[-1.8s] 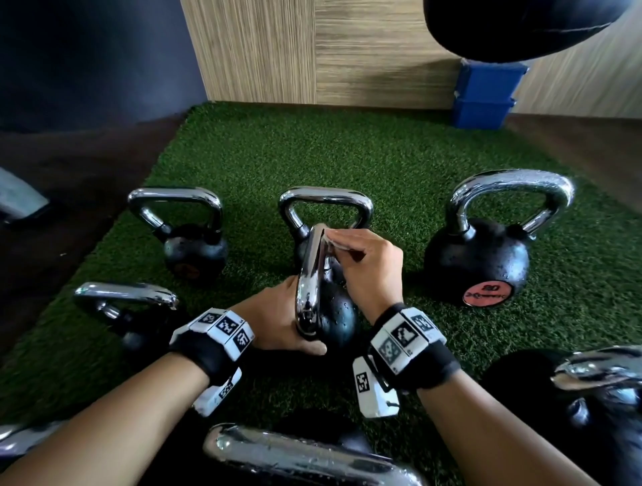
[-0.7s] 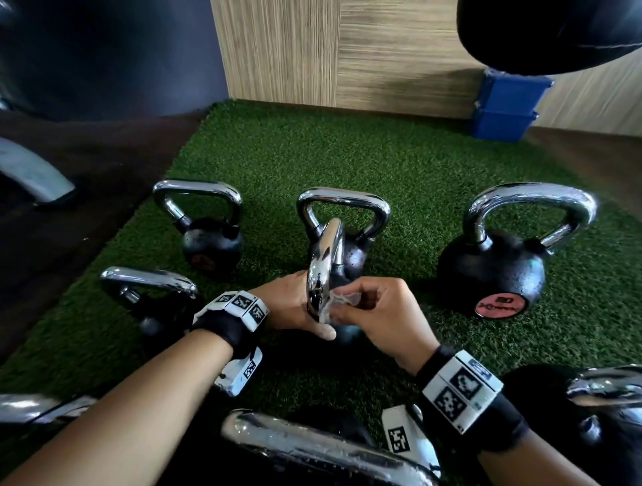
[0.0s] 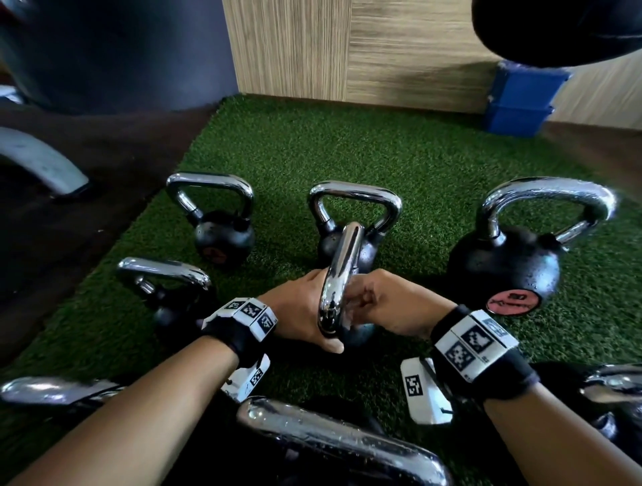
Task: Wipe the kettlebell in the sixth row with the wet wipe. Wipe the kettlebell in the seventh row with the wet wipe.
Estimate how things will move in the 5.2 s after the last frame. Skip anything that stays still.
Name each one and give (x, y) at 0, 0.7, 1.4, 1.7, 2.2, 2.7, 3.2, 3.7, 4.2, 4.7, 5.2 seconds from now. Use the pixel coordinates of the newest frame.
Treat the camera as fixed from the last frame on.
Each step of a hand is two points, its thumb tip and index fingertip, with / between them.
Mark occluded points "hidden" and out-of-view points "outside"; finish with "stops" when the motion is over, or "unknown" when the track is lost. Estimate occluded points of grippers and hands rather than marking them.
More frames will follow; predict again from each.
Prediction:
white wet wipe: (346, 316) (353, 297) (350, 277) (359, 267) (362, 247) (340, 244) (371, 240) (388, 260) (414, 290) (416, 459) (414, 455)
left hand: (341, 350)/(343, 300) (339, 350)/(361, 276) (341, 351)/(352, 284) (341, 351)/(347, 279) (340, 352)/(347, 276) (336, 356)/(340, 276) (366, 334)/(349, 274) (300, 305)/(322, 262) (268, 270)/(302, 220) (225, 445)/(276, 404) outside/(274, 407)
right hand: (350, 320)/(336, 314) (348, 298)/(329, 289) (343, 281)/(335, 268) (343, 271)/(346, 256) (348, 243)/(365, 246) (358, 249)/(361, 255) (373, 242)/(365, 214) (386, 256)/(391, 255) (405, 294)/(407, 298) outside/(386, 404) (407, 462)/(410, 437)

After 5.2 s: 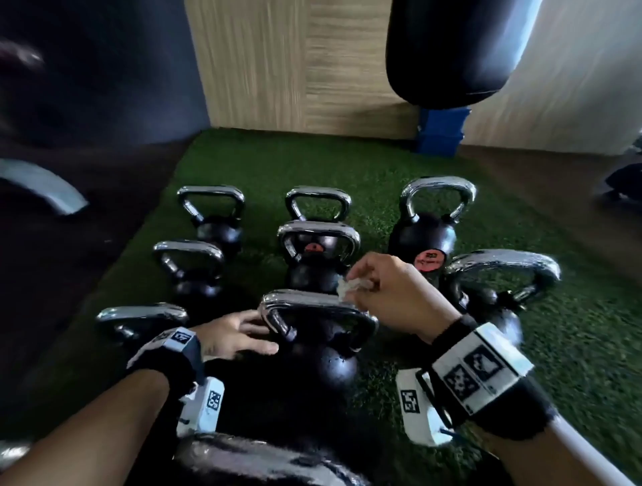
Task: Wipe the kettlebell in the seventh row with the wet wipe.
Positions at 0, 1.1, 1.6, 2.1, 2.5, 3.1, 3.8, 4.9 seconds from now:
white wet wipe: (351, 288) (328, 288) (323, 300) (354, 305) (371, 310) (374, 333) (349, 267) (310, 297)
left hand: (275, 357)/(275, 322) (300, 358)/(293, 315) (304, 368)/(296, 318) (304, 368)/(296, 318) (303, 368)/(296, 316) (301, 370)/(297, 317) (329, 244)/(346, 236) (307, 299)/(319, 281)
right hand: (348, 291)/(349, 281) (323, 297)/(326, 275) (323, 298)/(324, 298) (360, 299)/(360, 309) (382, 310)/(373, 297) (380, 335)/(371, 325) (357, 271)/(363, 261) (335, 346)/(343, 332)

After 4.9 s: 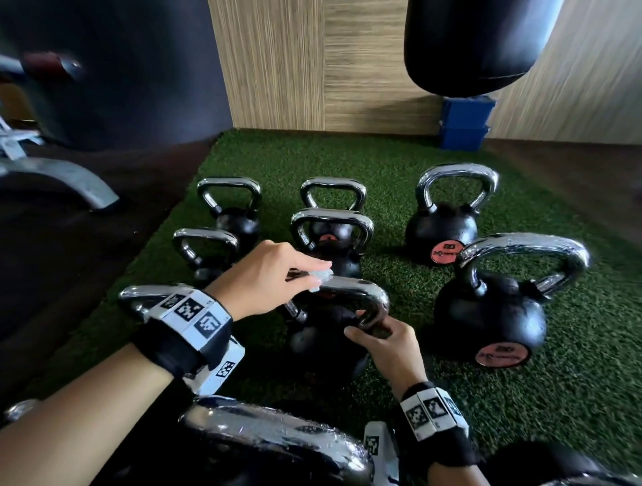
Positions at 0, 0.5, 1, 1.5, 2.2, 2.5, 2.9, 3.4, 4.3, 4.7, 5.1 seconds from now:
white wet wipe: (320, 278) (274, 278) (275, 311) (286, 309) (301, 292) (309, 284) (319, 273) (303, 338) (298, 275) (332, 257) (359, 293)
left hand: (317, 280)/(329, 262) (271, 278)/(278, 268) (276, 309)/(283, 299) (293, 301)/(289, 304) (323, 285)/(324, 286) (324, 272)/(326, 272) (316, 271)/(326, 262) (309, 325)/(312, 325) (294, 279)/(296, 264) (324, 246)/(330, 252) (297, 372)/(326, 295)
right hand: (346, 329)/(354, 318) (350, 330)/(359, 328) (349, 328)/(358, 323) (356, 361)/(358, 345) (328, 319)/(348, 300) (330, 318)/(348, 300) (328, 317)/(348, 300) (330, 316)/(349, 299) (350, 281)/(349, 268) (327, 265)/(336, 253) (357, 287)/(360, 287)

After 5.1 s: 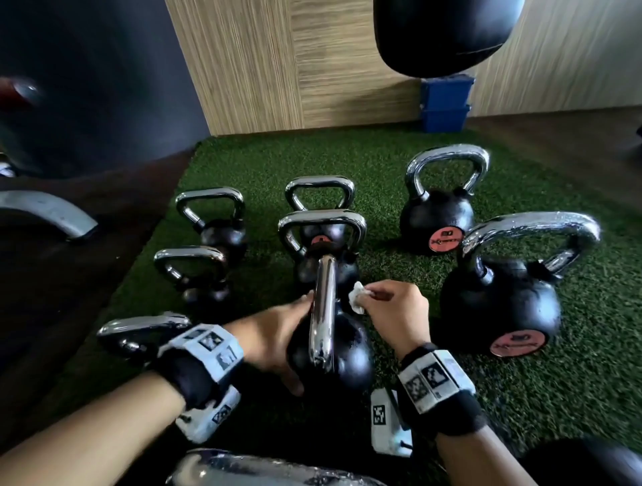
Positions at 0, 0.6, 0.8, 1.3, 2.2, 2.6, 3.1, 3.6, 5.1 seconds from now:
white wet wipe: (358, 298) (342, 279) (343, 275) (328, 273) (330, 351) (329, 359) (326, 351) (333, 339) (311, 291)
left hand: (301, 394)/(323, 304) (337, 394)/(339, 317) (336, 393)/(337, 327) (333, 391)/(336, 320) (323, 389)/(323, 353) (324, 396)/(337, 342) (326, 395)/(349, 341) (325, 397)/(325, 332) (328, 399)/(337, 337)
right hand: (356, 292)/(359, 291) (339, 283)/(341, 266) (342, 281)/(343, 261) (343, 280)/(323, 264) (322, 361)/(325, 340) (334, 361)/(315, 353) (321, 352)/(310, 352) (327, 345)/(312, 333) (330, 284)/(340, 296)

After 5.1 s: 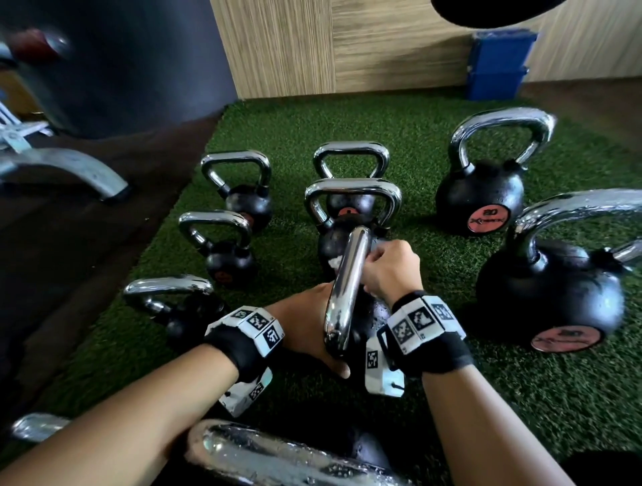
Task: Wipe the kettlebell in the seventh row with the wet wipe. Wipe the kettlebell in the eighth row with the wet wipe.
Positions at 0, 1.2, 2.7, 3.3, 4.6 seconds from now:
white wet wipe: (337, 264) (392, 310) outside outside outside
black kettlebell with chrome handle: (349, 304) (353, 320) (348, 315) stops
left hand: (348, 376)/(361, 313) (297, 304)/(304, 267) outside/(295, 435) outside/(289, 437) outside
right hand: (358, 258)/(368, 271) (408, 297)/(405, 290) outside outside outside

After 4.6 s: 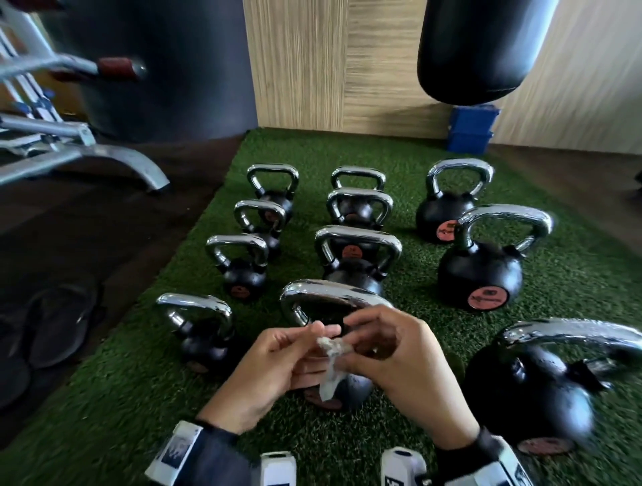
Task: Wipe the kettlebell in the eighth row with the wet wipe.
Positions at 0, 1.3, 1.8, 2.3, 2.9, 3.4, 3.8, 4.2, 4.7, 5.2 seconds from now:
white wet wipe: (332, 361) (300, 279) (286, 320) (306, 299) (318, 280) (329, 262) (323, 292) (318, 341) (316, 366) (310, 292)
left hand: (322, 329)/(342, 333) (293, 277)/(298, 267) (275, 309)/(280, 306) (309, 299)/(301, 299) (327, 290)/(328, 294) (328, 267)/(329, 258) (325, 292)/(325, 288) (321, 345)/(319, 329) (326, 377)/(325, 362) (303, 301)/(305, 304)
right hand: (335, 369)/(345, 326) (358, 345)/(369, 340) (358, 344)/(370, 342) (360, 377)/(375, 370) (339, 320)/(346, 302) (340, 319)/(348, 303) (340, 319)/(347, 303) (342, 319)/(347, 304) (341, 325)/(348, 310) (313, 311)/(317, 282)

